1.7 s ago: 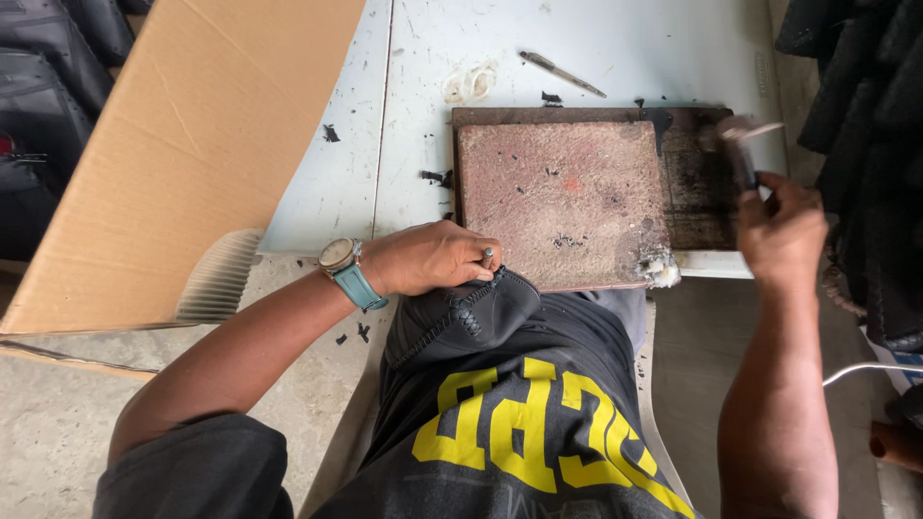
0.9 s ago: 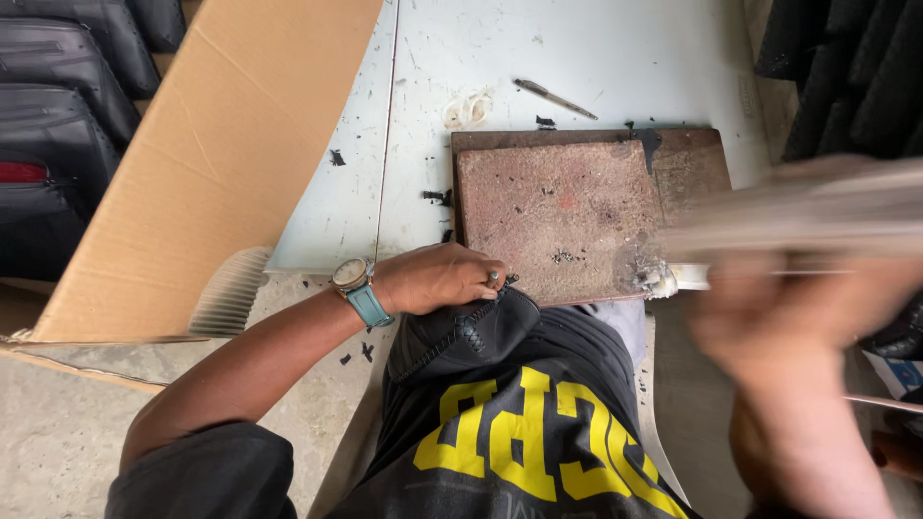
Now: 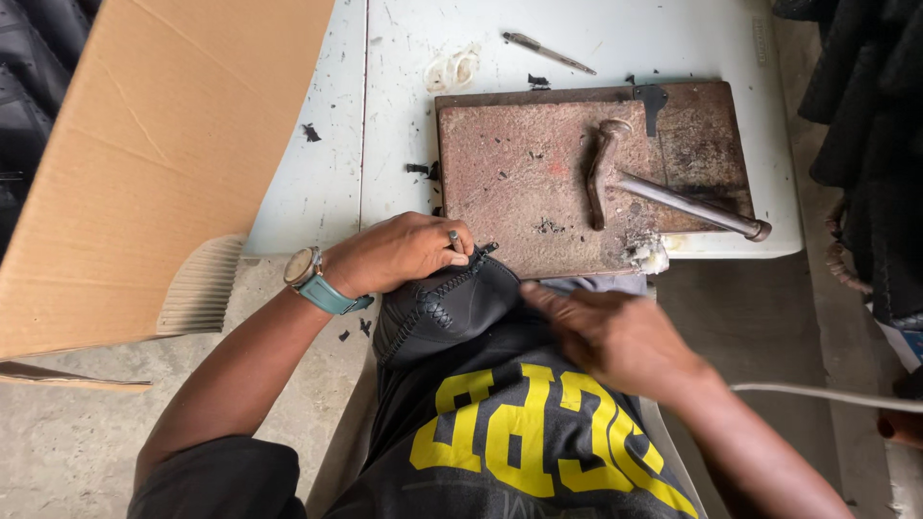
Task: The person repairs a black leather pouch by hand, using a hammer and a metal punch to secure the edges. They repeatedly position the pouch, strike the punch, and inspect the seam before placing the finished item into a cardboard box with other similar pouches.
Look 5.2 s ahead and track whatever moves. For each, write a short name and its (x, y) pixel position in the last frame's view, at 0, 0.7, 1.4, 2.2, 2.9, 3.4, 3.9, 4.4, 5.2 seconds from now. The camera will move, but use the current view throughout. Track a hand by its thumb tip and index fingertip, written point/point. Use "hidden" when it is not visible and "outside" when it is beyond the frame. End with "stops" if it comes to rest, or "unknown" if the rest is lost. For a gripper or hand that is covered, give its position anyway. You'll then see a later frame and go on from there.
metal hammer: (656, 193) (656, 193) (656, 193) (656, 193) (656, 193) (656, 193) (656, 193) (656, 193) (684, 166)
metal punch: (456, 242) (450, 220) (456, 223) (461, 279) (425, 231) (469, 229) (473, 233) (473, 238) (477, 241)
black leather pouch: (447, 307) (443, 303) (438, 306) (452, 288) (435, 301) (437, 306) (434, 306) (439, 305) (441, 302)
left hand: (467, 266)/(465, 251) (466, 241)/(455, 232) (471, 248)/(464, 237) (463, 298)/(440, 292) (447, 253)/(446, 251) (470, 248)/(463, 241) (475, 254)/(469, 246) (473, 263)/(465, 252) (477, 263)/(470, 253)
right hand: (563, 333)/(527, 284) (496, 283)/(499, 246) (472, 354)/(458, 279) (498, 291)/(484, 273) (501, 317)/(464, 270) (500, 314)/(469, 278) (497, 316)/(466, 278) (612, 218)/(624, 200) (632, 208)/(657, 149)

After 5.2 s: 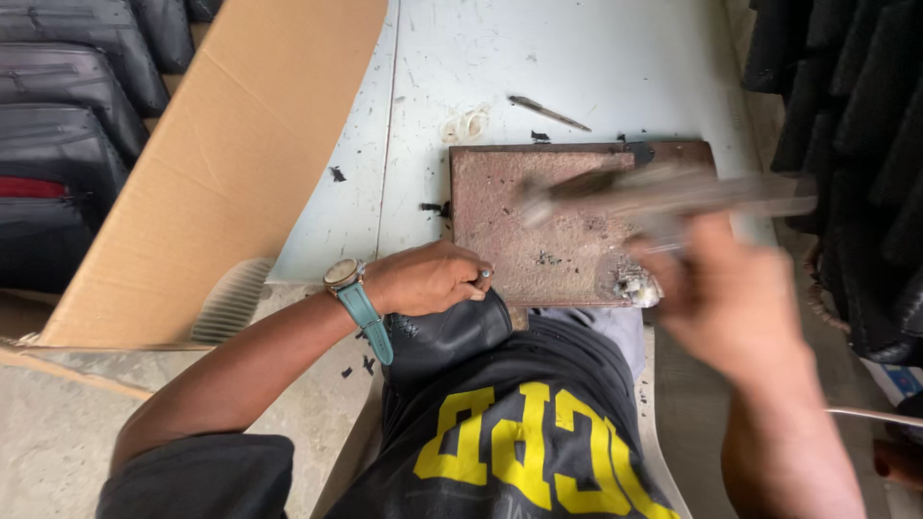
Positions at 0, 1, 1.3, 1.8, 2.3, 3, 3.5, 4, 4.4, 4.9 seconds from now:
metal punch: (483, 277) (445, 301) (416, 336) (234, 270) (391, 221) (317, 220) (447, 225) (498, 263) (474, 224) (530, 344)
black leather pouch: (447, 334) (437, 339) (436, 348) (387, 330) (467, 327) (444, 358) (442, 330) (460, 359) (471, 320) (470, 291)
left hand: (483, 297)/(476, 288) (458, 319)/(453, 311) (445, 349)/(443, 339) (245, 276)/(277, 280) (407, 228)/(410, 241) (338, 227)/(348, 235) (450, 245)/(441, 264) (496, 278)/(485, 286) (472, 238)/(460, 240) (516, 347)/(514, 316)
right hand: (626, 246)/(646, 194) (485, 323)/(477, 274) (479, 340)/(488, 299) (437, 275)/(423, 280) (480, 350)/(497, 283) (478, 340)/(468, 301) (473, 318)/(466, 279) (523, 376)/(512, 365) (524, 306)/(537, 283) (521, 313)/(515, 266)

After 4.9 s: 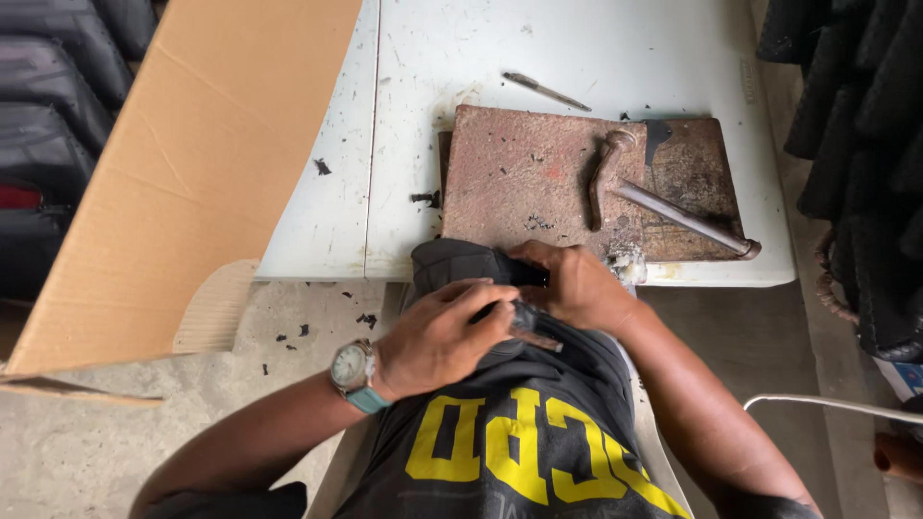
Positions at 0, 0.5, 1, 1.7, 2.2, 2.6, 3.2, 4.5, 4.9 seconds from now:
metal hammer: (656, 203) (656, 203) (656, 203) (656, 203) (656, 203) (656, 203) (656, 203) (668, 183) (668, 183)
metal punch: (525, 337) (485, 347) (467, 339) (468, 353) (471, 338) (478, 340) (451, 225) (453, 239) (439, 239)
black leather pouch: (464, 281) (469, 290) (466, 296) (458, 298) (465, 299) (464, 296) (455, 314) (473, 315) (452, 317)
left hand: (511, 340)/(508, 309) (463, 334)/(472, 315) (446, 329)/(445, 318) (454, 349)/(450, 331) (462, 344)/(461, 319) (468, 343)/(467, 322) (464, 239)/(464, 244) (469, 253)/(465, 250) (457, 251)/(452, 249)
right hand: (518, 301)/(511, 253) (450, 145)/(478, 96) (434, 151)/(453, 110) (458, 374)/(447, 319) (475, 271)/(487, 250) (478, 279)/(496, 268) (499, 293)/(470, 270) (676, 204)/(673, 147) (453, 389)/(448, 337)

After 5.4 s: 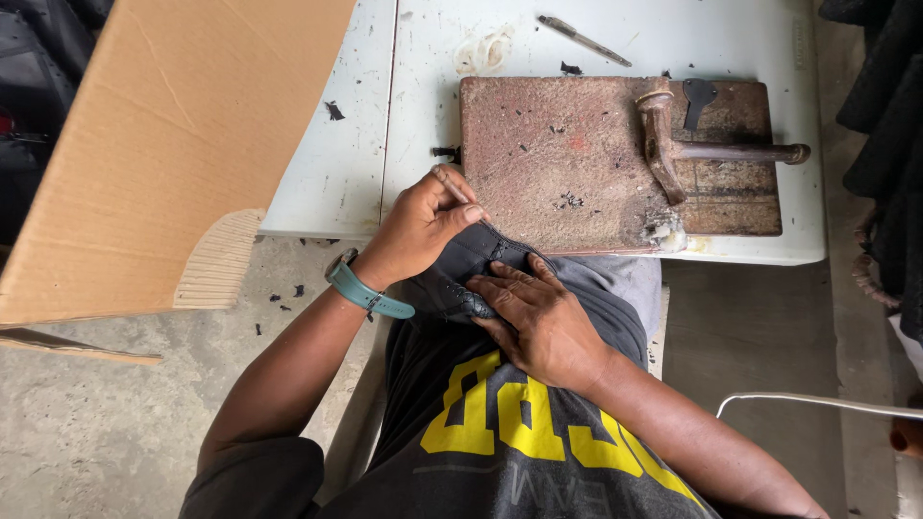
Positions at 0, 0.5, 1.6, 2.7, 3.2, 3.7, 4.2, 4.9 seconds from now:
metal hammer: (707, 151) (707, 151) (805, 76) (672, 163) (684, 168) stops
metal punch: (460, 196) (467, 205) (492, 223) (470, 216) (458, 217) (462, 220) (471, 214) (483, 216)
left hand: (477, 209)/(467, 202) (484, 226)/(475, 218) (498, 241)/(484, 231) (483, 234)/(477, 229) (476, 234)/(472, 227) (480, 239)/(474, 232) (479, 233)/(471, 224) (494, 242)/(487, 240)
right hand: (480, 327)/(474, 282) (482, 323)/(474, 278) (712, 108)/(739, 88) (669, 177)/(666, 140) (488, 115)/(509, 62) (474, 136)/(482, 74) (544, 304)/(501, 269) (548, 319)/(514, 272)

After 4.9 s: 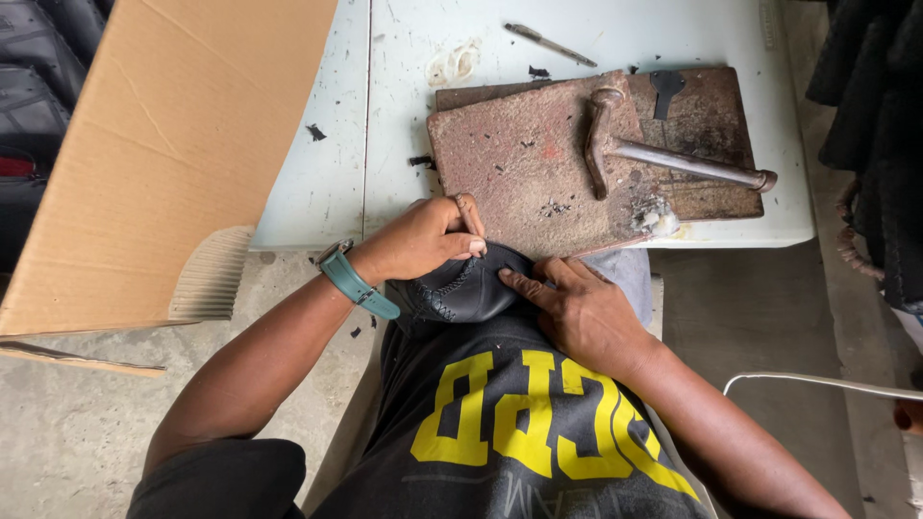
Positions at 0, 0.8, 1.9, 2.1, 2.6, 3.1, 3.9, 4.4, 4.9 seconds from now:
metal hammer: (658, 157) (662, 157) (650, 167) (643, 173) stops
metal punch: (470, 221) (490, 239) (487, 245) (480, 211) (456, 208) (412, 181) (424, 109) hidden hidden
black leather pouch: (461, 285) (467, 289) (471, 291) (471, 290) (463, 290) (465, 292) (450, 354) (502, 172) (518, 132)
left hand: (483, 245)/(475, 244) (491, 259)/(487, 257) (497, 262)/(492, 259) (492, 230)/(474, 234) (470, 216)/(465, 221) (428, 186)/(433, 195) (441, 112)/(417, 136) (378, 164)/(425, 85) (488, 92)/(432, 45)
right hand: (541, 318)/(503, 272) (643, 164)/(663, 147) (646, 180)/(643, 144) (646, 192)/(637, 156) (524, 270)/(541, 240) (526, 259)/(520, 269) (555, 287)/(526, 281) (624, 146)/(610, 163) (532, 162)/(544, 107)

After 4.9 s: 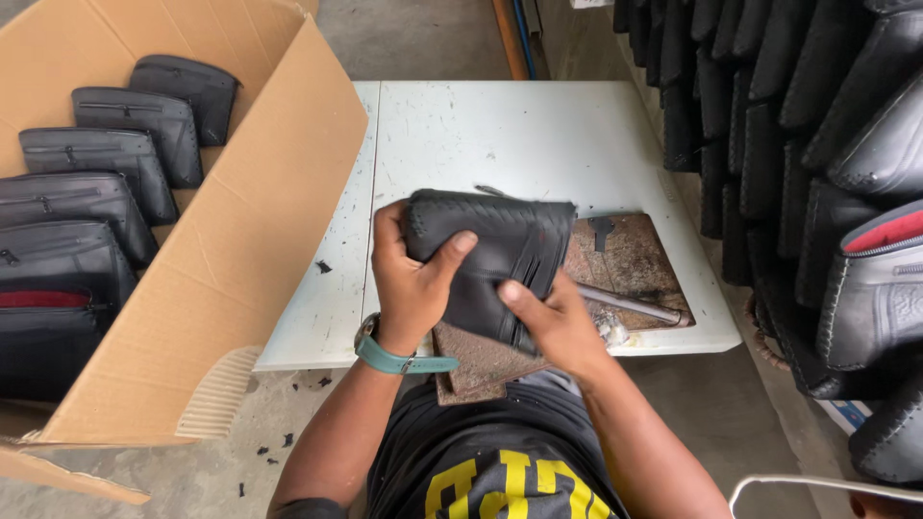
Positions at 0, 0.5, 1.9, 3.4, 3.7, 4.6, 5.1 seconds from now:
black leather pouch: (490, 262) (503, 224) outside hidden hidden hidden (30, 344)
black leather pouch: hidden hidden hidden outside outside (638, 351) (460, 279)
left hand: (465, 234)/(422, 202) (401, 205)/(408, 190) outside (340, 323)/(339, 296) (397, 321)/(393, 300) (394, 298)/(383, 282) (426, 293)/(419, 259)
right hand: (502, 285)/(509, 243) (530, 274)/(559, 243) (553, 228)/(605, 170) outside (850, 517)/outside unknown

